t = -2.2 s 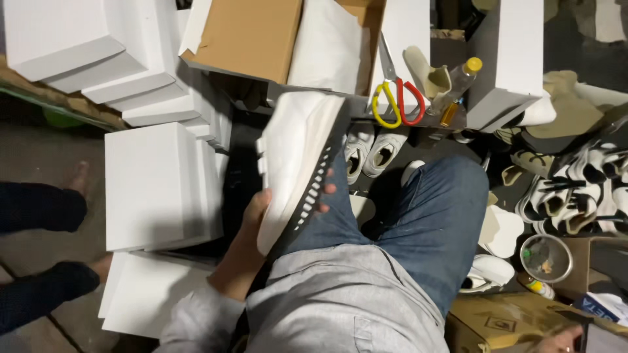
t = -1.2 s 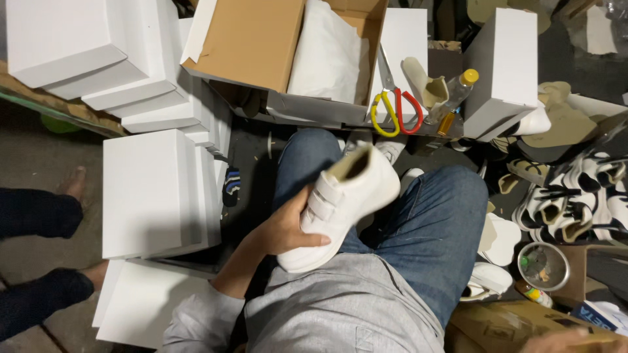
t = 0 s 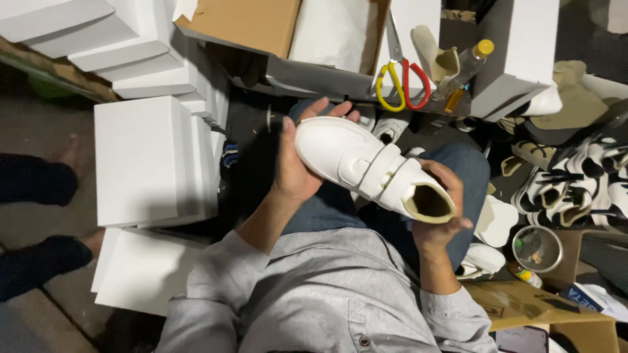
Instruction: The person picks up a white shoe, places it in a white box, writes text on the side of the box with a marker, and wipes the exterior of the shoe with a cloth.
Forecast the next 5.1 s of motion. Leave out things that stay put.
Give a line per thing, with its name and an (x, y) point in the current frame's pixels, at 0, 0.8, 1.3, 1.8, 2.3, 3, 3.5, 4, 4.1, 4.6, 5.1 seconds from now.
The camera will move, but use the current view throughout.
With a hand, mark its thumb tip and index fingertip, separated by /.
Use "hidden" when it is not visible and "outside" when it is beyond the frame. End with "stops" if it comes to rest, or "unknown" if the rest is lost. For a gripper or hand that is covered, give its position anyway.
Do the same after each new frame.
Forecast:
white velcro sneaker: (373, 172) (379, 160) (382, 161) (379, 159) (375, 157) (393, 167) (388, 167) (328, 99) (318, 94) (320, 123) (322, 130)
left hand: (288, 127)/(324, 103) (367, 136)/(322, 92) (321, 107)/(327, 100) (314, 103)/(324, 118) (325, 113)/(330, 117) (339, 130)/(341, 113) (359, 152)/(334, 113) (314, 112)/(261, 87) (315, 113)/(238, 89) (317, 147)/(222, 115) (315, 160)/(288, 138)
right hand: (477, 229)/(437, 172) (417, 206)/(452, 170) (427, 206)/(456, 174) (461, 195)/(445, 171) (466, 190)/(431, 175) (460, 184)/(418, 183) (446, 184)/(415, 183) (510, 193)/(516, 185) (500, 197)/(504, 193) (426, 241)/(425, 241) (432, 221)/(431, 218)

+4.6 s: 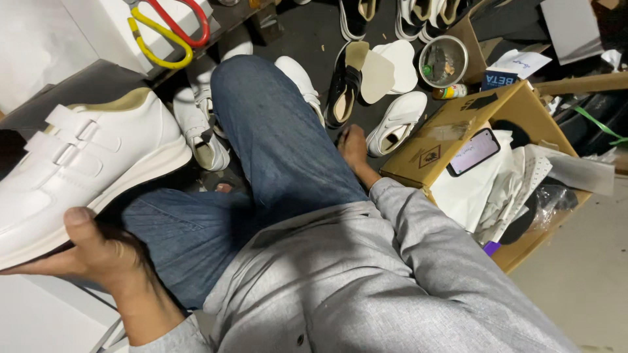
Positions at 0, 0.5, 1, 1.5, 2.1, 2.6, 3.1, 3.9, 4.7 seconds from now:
white velcro sneaker: (78, 169) (90, 174) (222, 180) (124, 139) outside outside outside hidden hidden
white shoebox with hinged lid: (44, 74) (44, 74) (44, 74) (44, 74) (44, 74) (44, 74) (44, 74) outside outside
left hand: (71, 218)/outside (136, 194)/(68, 211) (233, 243)/(208, 244) (114, 185)/(40, 186) (133, 157)/(70, 144) (147, 150)/(97, 138) outside (116, 131)/(67, 57) (102, 114)/(51, 49)
right hand: (343, 139)/(342, 140) (332, 121)/(328, 118) (266, 138)/(249, 101) (228, 119)/(206, 97) outside outside outside (48, 27)/outside outside

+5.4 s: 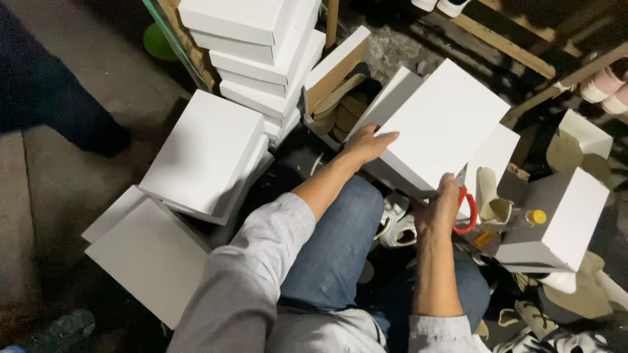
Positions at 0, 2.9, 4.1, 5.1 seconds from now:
white shoebox with hinged lid: (439, 127) (377, 200) (417, 198) (477, 261)
black marker with white end: hidden hidden (483, 297) outside
white marker cap: hidden hidden (411, 194) (520, 248)
left hand: (401, 135)/(384, 133) (381, 197)/(386, 174) (418, 202)/(423, 203) (533, 265)/(531, 262)
right hand: (453, 167)/(457, 172) outside (487, 278)/(471, 249) outside

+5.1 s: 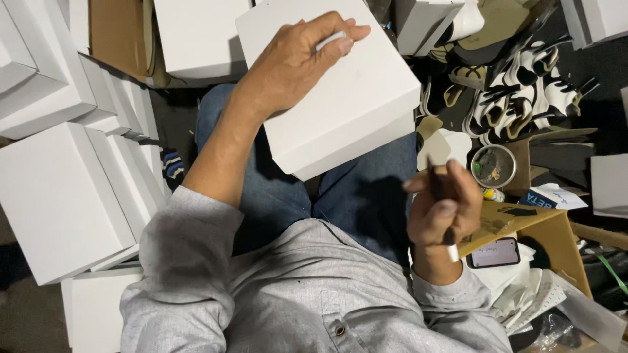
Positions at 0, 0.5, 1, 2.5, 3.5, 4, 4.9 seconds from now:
black marker with white end: (442, 208) (415, 181) (398, 184) (410, 184) (420, 181) (407, 189) (410, 188)
left hand: (349, 47)/(356, 45) (381, 54)/(401, 50) stops
right hand: (450, 209)/(456, 170) (389, 170)/(387, 153) (378, 161)/(372, 153) (388, 167)/(383, 156) (399, 162)/(396, 151) (385, 167)/(379, 157) (384, 168)/(379, 158)

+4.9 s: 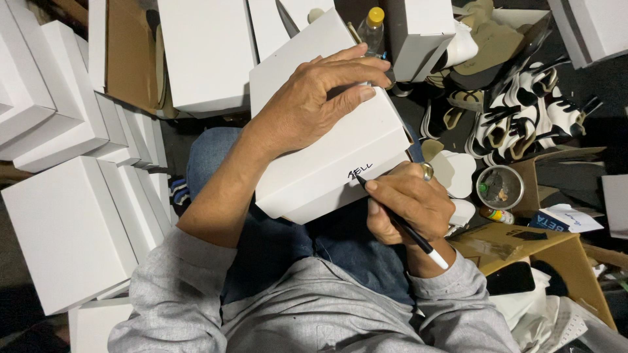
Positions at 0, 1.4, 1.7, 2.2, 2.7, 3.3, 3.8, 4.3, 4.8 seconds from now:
right hand: (375, 201)/(370, 192) (372, 201)/(367, 192) (371, 201)/(367, 192) (376, 199)/(370, 192) (369, 199)/(361, 192) (377, 199)/(371, 192) (386, 200)/(384, 188) (383, 199)/(380, 189) (387, 196)/(385, 186)

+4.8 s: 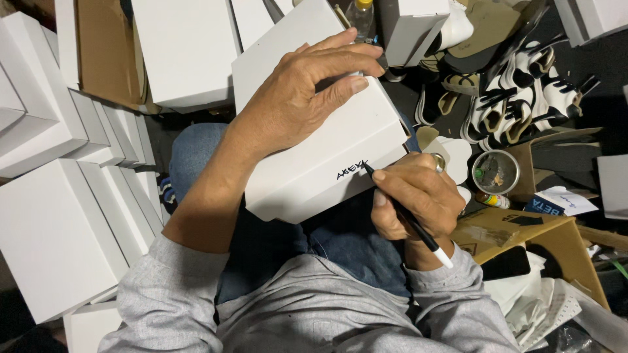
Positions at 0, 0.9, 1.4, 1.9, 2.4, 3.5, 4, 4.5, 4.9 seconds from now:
black marker with white end: (407, 214) (423, 214) (419, 212) (420, 208) (428, 209) (432, 202) (434, 204) (441, 177) (417, 174)
left hand: (363, 86)/(382, 79) (366, 86)/(383, 79) (366, 87)/(383, 79) (365, 87)/(383, 81) (366, 86)/(381, 81) (365, 87)/(382, 81) (365, 86)/(382, 79) (370, 79)/(374, 84) (379, 38)/(373, 64)
right hand: (382, 193)/(379, 183) (401, 195)/(399, 183) (394, 190)/(390, 180) (396, 190)/(394, 178) (403, 188)/(401, 177) (408, 179)/(406, 167) (408, 182)/(409, 170) (420, 166)/(434, 139) (390, 169)/(405, 141)

